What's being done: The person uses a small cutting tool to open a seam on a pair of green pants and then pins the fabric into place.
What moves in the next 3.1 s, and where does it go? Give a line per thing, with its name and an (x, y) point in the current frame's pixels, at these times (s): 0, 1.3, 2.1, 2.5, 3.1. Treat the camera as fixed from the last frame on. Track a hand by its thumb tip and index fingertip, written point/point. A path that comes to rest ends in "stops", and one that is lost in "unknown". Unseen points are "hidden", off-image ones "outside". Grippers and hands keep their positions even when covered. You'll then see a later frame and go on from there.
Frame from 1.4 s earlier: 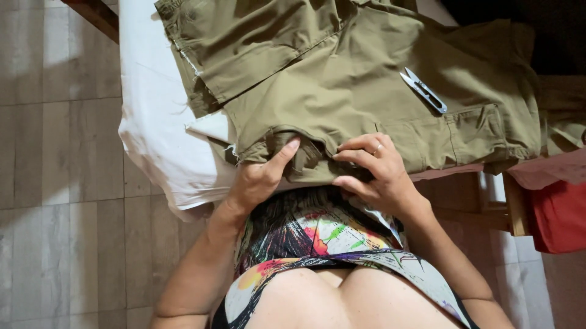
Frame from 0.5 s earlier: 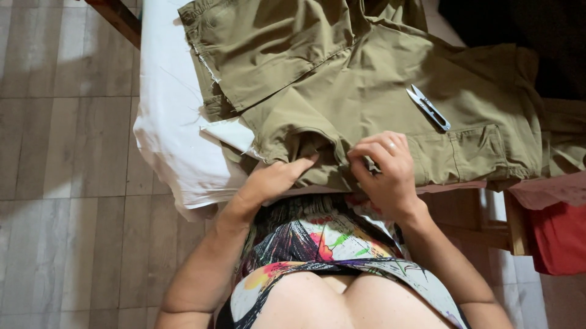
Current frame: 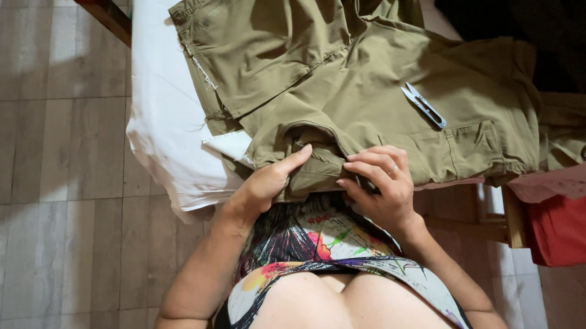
olive green cargo pants: (362, 101) (357, 98) (360, 98) (364, 101) (350, 97)
left hand: (332, 147)/(327, 144) (306, 134)/(327, 141) (246, 153)/(248, 150) (239, 163)/(224, 180) (231, 66)/(208, 66)
right hand: (339, 176)/(346, 164) (344, 158)/(335, 153) (478, 105)/(536, 98) (518, 75)/(534, 71) (410, 65)/(424, 34)

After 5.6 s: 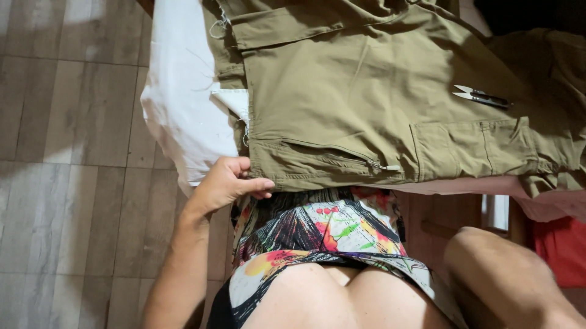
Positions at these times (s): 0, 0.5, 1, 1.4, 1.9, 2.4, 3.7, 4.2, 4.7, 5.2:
olive green cargo pants: (380, 87) (380, 85) (389, 79) (389, 79) (376, 81) (377, 82) (379, 85) (381, 84) (378, 82) (387, 85)
left hand: (273, 184)/(262, 182) (277, 180)/(253, 179) (274, 179)/(273, 173) (273, 177)/(271, 172) (281, 179)/(275, 175) (274, 176)/(278, 168) (273, 154)/(271, 162) (267, 155)/(275, 161) (279, 159)/(275, 160) (291, 142)/(287, 149)

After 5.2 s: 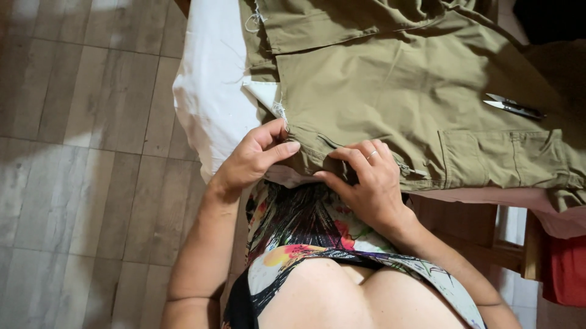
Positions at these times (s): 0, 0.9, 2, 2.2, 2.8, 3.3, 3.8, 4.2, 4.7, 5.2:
blue pin container: hidden hidden hidden hidden hidden hidden hidden hidden outside (222, 59)
left hand: (305, 146)/(301, 152) (303, 151)/(300, 155) (295, 199)/(290, 138) (298, 195)/(300, 152) (301, 186)/(305, 171) (291, 173)/(294, 164) (192, 110)/(179, 81) (123, 72)/(112, 51) (181, 108)/(176, 96) (234, 93)/(206, 61)
right hand: (319, 170)/(332, 153) (311, 170)/(322, 159) (309, 187)/(316, 175) (308, 187)/(312, 175) (307, 183)/(314, 172) (314, 188)/(322, 183) (336, 188)/(345, 182) (338, 188)/(347, 183) (337, 188)/(345, 182) (341, 185)/(346, 182)

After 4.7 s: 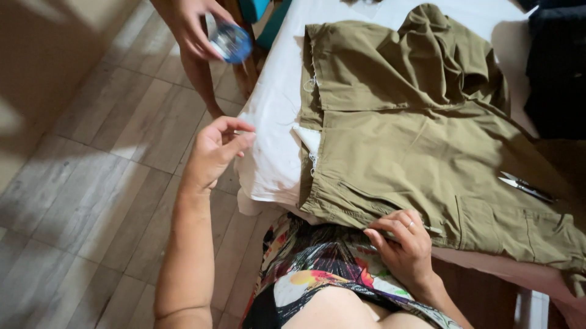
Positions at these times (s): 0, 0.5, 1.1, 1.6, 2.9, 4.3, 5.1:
olive green cargo pants: (432, 157) (432, 154) (451, 153) (451, 153) (438, 162) (447, 158) (465, 155)
small thread snips: (526, 187) (526, 187) (526, 187) (526, 187) (524, 191) (422, 198) (454, 158)
blue pin container: (231, 42) (290, 107) (301, 86) (443, 121) (472, 131) stops
left hand: (252, 137)/(250, 128) (291, 134)/(277, 106) (308, 105)/(294, 68) (441, 143)/(441, 109) (301, 196)/(295, 179) (357, 199)/(368, 195) (405, 183)/(409, 182)
right hand: (366, 231)/(374, 226) (371, 228)/(375, 227) (430, 256)/(421, 256) (484, 257)/(464, 261) (512, 193)/(524, 181) (406, 215)/(416, 197) (423, 164)/(429, 158)

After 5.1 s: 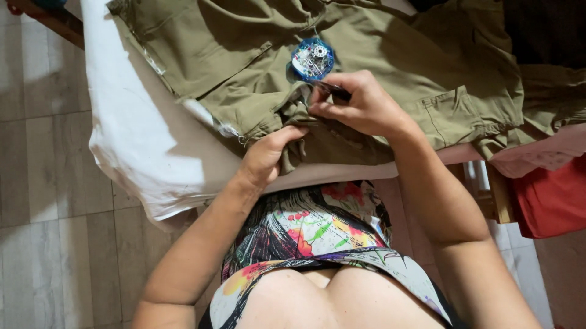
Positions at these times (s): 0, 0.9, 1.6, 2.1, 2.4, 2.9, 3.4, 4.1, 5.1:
olive green cargo pants: (348, 78) (346, 83) stops
small thread snips: (333, 90) (280, 63) (469, 99) (478, 72) (441, 92) (353, 141) (348, 139) (356, 137) (354, 137)
left hand: (309, 133)/(313, 129) (341, 140)/(355, 144) (308, 129)/(323, 131) (308, 120)/(324, 122) (309, 120)/(324, 127) (307, 118)/(325, 128) (310, 119)/(326, 126) (301, 114)/(316, 118) (303, 114)/(318, 118)
right hand: (307, 111)/(310, 102) (263, 105)/(265, 87) (428, 104)/(472, 83) (473, 83)/(490, 69) (464, 98)/(444, 101) (352, 139)/(344, 154) (343, 140)/(346, 159) (351, 137)/(354, 157) (347, 136)/(354, 155)

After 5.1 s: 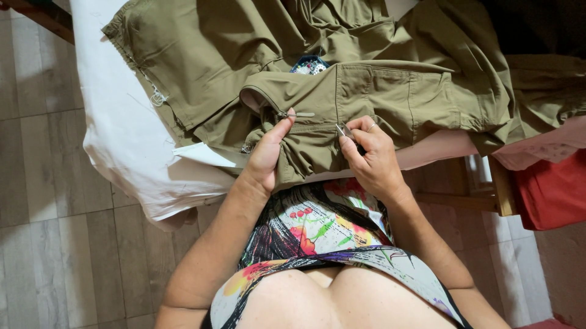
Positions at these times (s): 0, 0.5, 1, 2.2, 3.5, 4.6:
small thread snips: (349, 138) (350, 137) (351, 136) (347, 137) (337, 139) (337, 139)
right hand: (343, 135)/(350, 154) (344, 134)/(350, 153) (345, 130)/(348, 150) (337, 130)/(345, 149) (328, 137)/(341, 156) (329, 137)/(338, 156)

